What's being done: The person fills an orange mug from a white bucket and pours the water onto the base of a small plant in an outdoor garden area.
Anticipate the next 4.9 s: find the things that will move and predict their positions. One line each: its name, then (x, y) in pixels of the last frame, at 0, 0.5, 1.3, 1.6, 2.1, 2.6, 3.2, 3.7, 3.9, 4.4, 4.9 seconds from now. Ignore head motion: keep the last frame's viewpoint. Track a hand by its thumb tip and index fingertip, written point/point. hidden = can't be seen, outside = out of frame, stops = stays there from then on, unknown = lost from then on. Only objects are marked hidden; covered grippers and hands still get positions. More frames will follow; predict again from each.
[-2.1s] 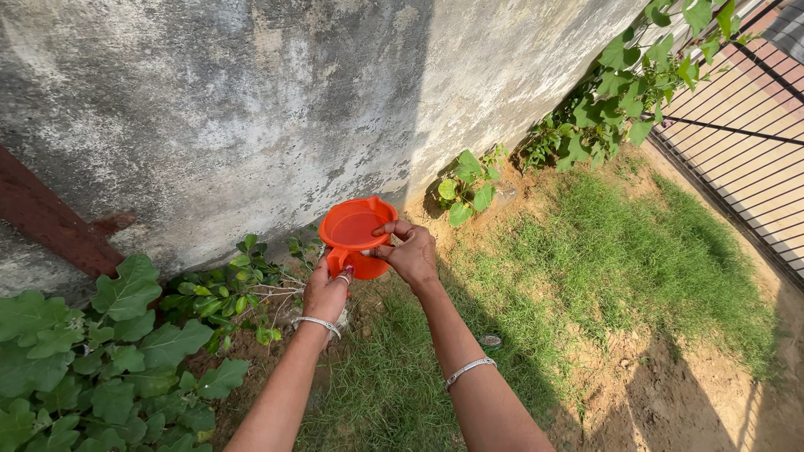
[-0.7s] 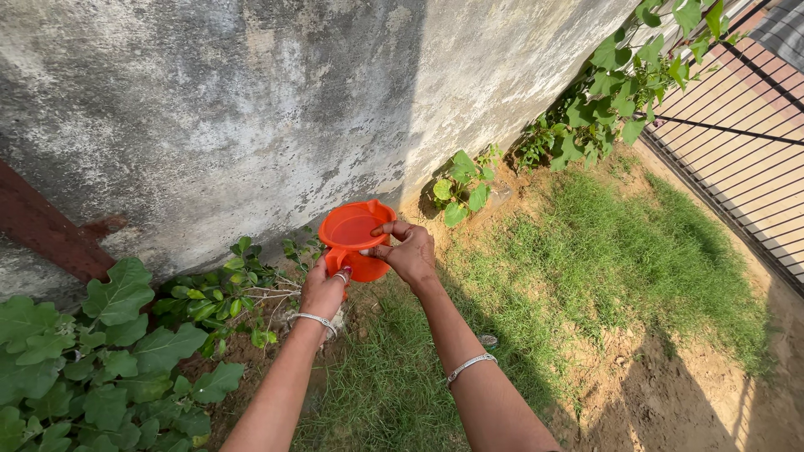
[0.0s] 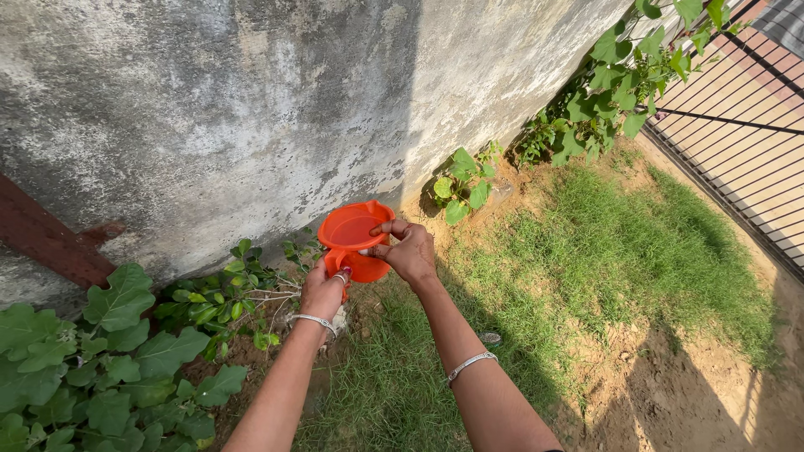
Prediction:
left hand: (348, 271)/(341, 252) (349, 270)/(343, 253) (349, 265)/(345, 250) (349, 265)/(346, 251) (349, 265)/(346, 251) (348, 265)/(348, 251) (345, 266)/(346, 252) (346, 268)/(324, 243) stops

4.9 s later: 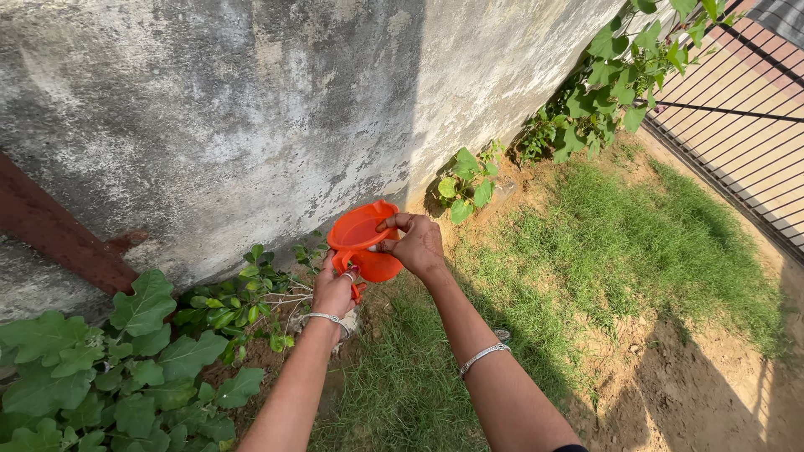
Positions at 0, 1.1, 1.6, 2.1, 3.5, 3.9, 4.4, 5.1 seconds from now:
left hand: (353, 271)/(336, 245) (349, 267)/(341, 242) (350, 267)/(343, 241) (355, 259)/(349, 243) (359, 254)/(358, 243) stops
right hand: (373, 250)/(382, 234) (373, 242)/(381, 227) (374, 242)/(382, 226) (376, 243)/(386, 225) (380, 238)/(388, 222) (381, 236)/(390, 217) stops

